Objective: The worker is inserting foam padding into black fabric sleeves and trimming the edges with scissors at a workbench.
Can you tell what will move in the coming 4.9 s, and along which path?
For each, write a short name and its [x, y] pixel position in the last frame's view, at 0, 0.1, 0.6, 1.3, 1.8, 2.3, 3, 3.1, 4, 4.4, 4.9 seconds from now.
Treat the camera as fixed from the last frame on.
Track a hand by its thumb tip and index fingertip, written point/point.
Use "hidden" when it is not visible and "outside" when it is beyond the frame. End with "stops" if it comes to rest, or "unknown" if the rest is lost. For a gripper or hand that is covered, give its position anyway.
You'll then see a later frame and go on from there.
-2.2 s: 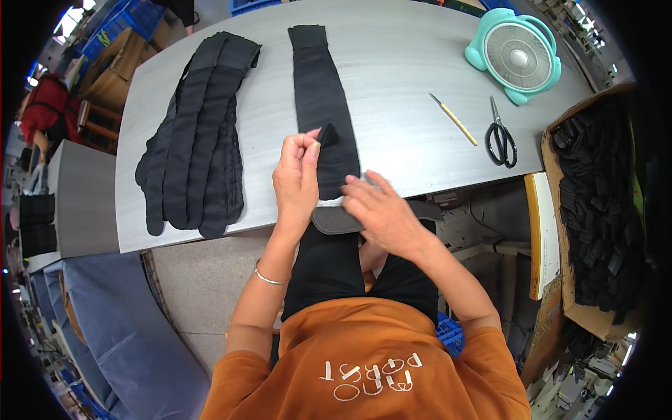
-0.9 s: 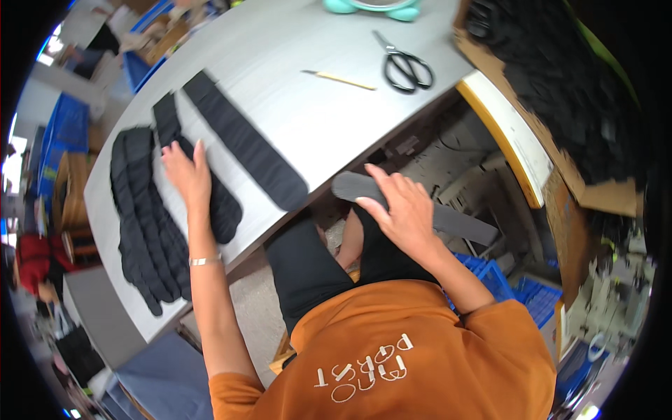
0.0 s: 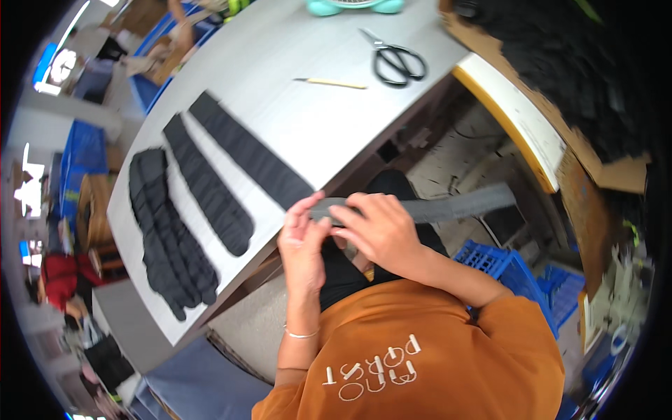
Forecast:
gray foam padding strip: [418, 211] [416, 228] [366, 218] [326, 212] [336, 224] [334, 225] [342, 216] [345, 212] stops
single black fabric sleeve: [252, 153] [252, 153] [244, 148] [246, 158] [245, 161] [243, 168] stops
black-handled scissors: [390, 57] [390, 57] [390, 57] [390, 57] [390, 57] [390, 57] [390, 57] [390, 57] [389, 142] [366, 193] [364, 195]
left hand: [326, 220]/[317, 199] [335, 230]/[329, 208] [295, 205]/[293, 198] [275, 219]/[283, 204] [282, 219]/[286, 202] [293, 225]/[287, 198] [295, 201]/[291, 188] [296, 199]/[292, 184] [305, 202]/[301, 189] stops
right hand: [345, 233]/[341, 209] [348, 222]/[349, 192] [349, 206]/[349, 194] [295, 214]/[291, 188] [295, 207]/[290, 190] [296, 207]/[289, 193] [328, 161]/[325, 156] [364, 115]/[363, 107] [385, 168]/[399, 150] [376, 221]/[388, 179] [375, 221]/[389, 182]

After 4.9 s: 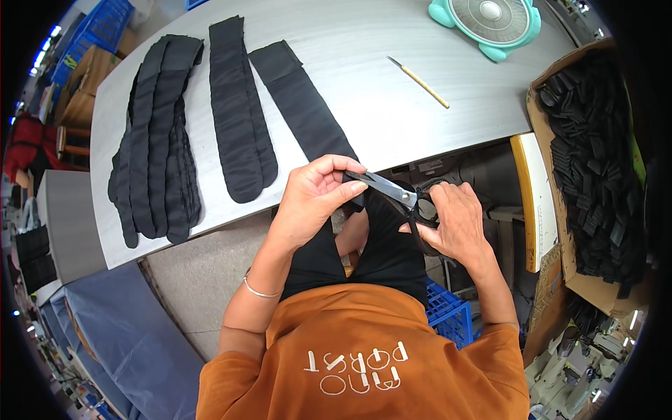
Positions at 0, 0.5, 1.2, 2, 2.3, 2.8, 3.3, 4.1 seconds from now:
gray foam padding strip: [402, 209] [401, 206] [401, 193] [388, 223] [381, 220] [381, 213] [381, 216] [402, 227]
black-handled scissors: [412, 202] [414, 200] [474, 111] stops
left hand: [362, 184]/[364, 168] [366, 182]/[367, 166] [353, 198]/[345, 157] [332, 200]/[337, 187] [335, 202]/[339, 186] [335, 202]/[344, 197] [349, 215]/[353, 210] [339, 208]/[344, 210]
right hand: [404, 230]/[435, 202] [405, 226]/[437, 210] [379, 190]/[389, 170] [348, 209]/[356, 158] [345, 206]/[350, 189] [351, 214]/[359, 201] [351, 223]/[375, 194] [348, 222]/[354, 212]

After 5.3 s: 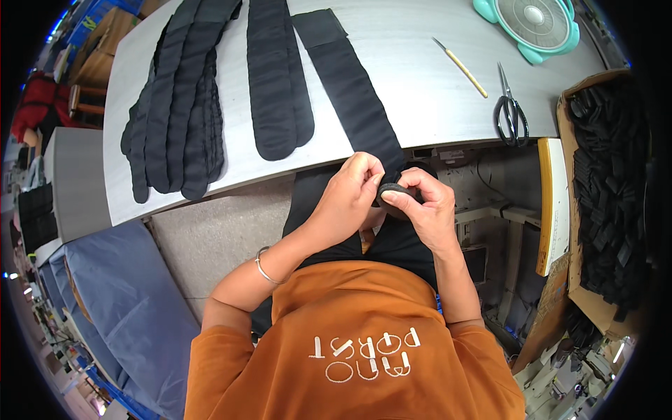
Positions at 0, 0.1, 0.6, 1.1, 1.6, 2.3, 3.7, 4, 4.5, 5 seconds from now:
gray foam padding strip: [412, 198] [414, 197] [411, 209] [401, 215] [417, 208] [413, 208] [408, 214] [416, 198] [428, 200] [450, 208]
single black fabric sleeve: [354, 94] [355, 96] [354, 97] [352, 99] [356, 97] [356, 98] [358, 101] [362, 93] [370, 93] [375, 85]
left hand: [377, 182]/[377, 177] [383, 186]/[384, 181] [385, 199]/[385, 204] [381, 200]/[380, 206] [381, 202]/[380, 200] [384, 205]/[381, 207] [383, 193]/[381, 199] [387, 178]/[382, 178] [409, 179]/[409, 174] [419, 172]/[415, 168]
right hand: [388, 195]/[396, 194] [392, 195]/[400, 191] [390, 208]/[395, 201] [385, 215]/[397, 208] [391, 217]/[405, 207] [395, 217]/[405, 206] [387, 208]/[399, 206] [397, 185]/[407, 182] [418, 184]/[422, 174] [430, 173]/[436, 164]

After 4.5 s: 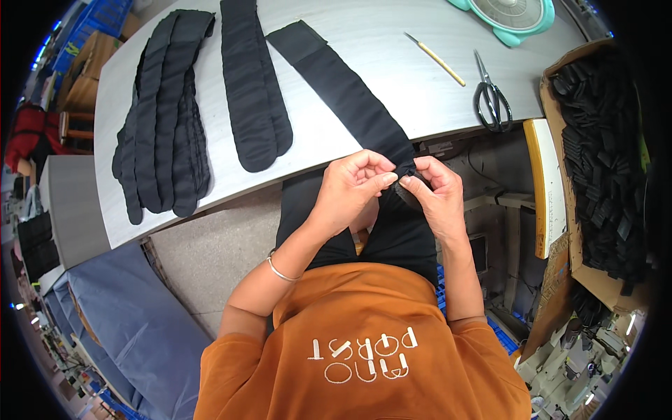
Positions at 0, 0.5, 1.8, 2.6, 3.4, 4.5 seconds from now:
gray foam padding strip: [414, 195] [437, 200] [419, 201] [427, 202] [426, 202] [403, 190]
single black fabric sleeve: [345, 94] [349, 87] [354, 96] [369, 86] [373, 85] [362, 83]
left hand: [392, 176]/[391, 171] [401, 168]/[398, 164] [417, 166]/[426, 170] [400, 166]/[404, 166] [406, 163]/[416, 167] [396, 146]/[413, 152]
right hand: [402, 180]/[405, 170] [413, 168]/[418, 158] [417, 176]/[429, 170] [423, 166]/[428, 167] [424, 168]/[430, 160] [403, 164]/[420, 146]

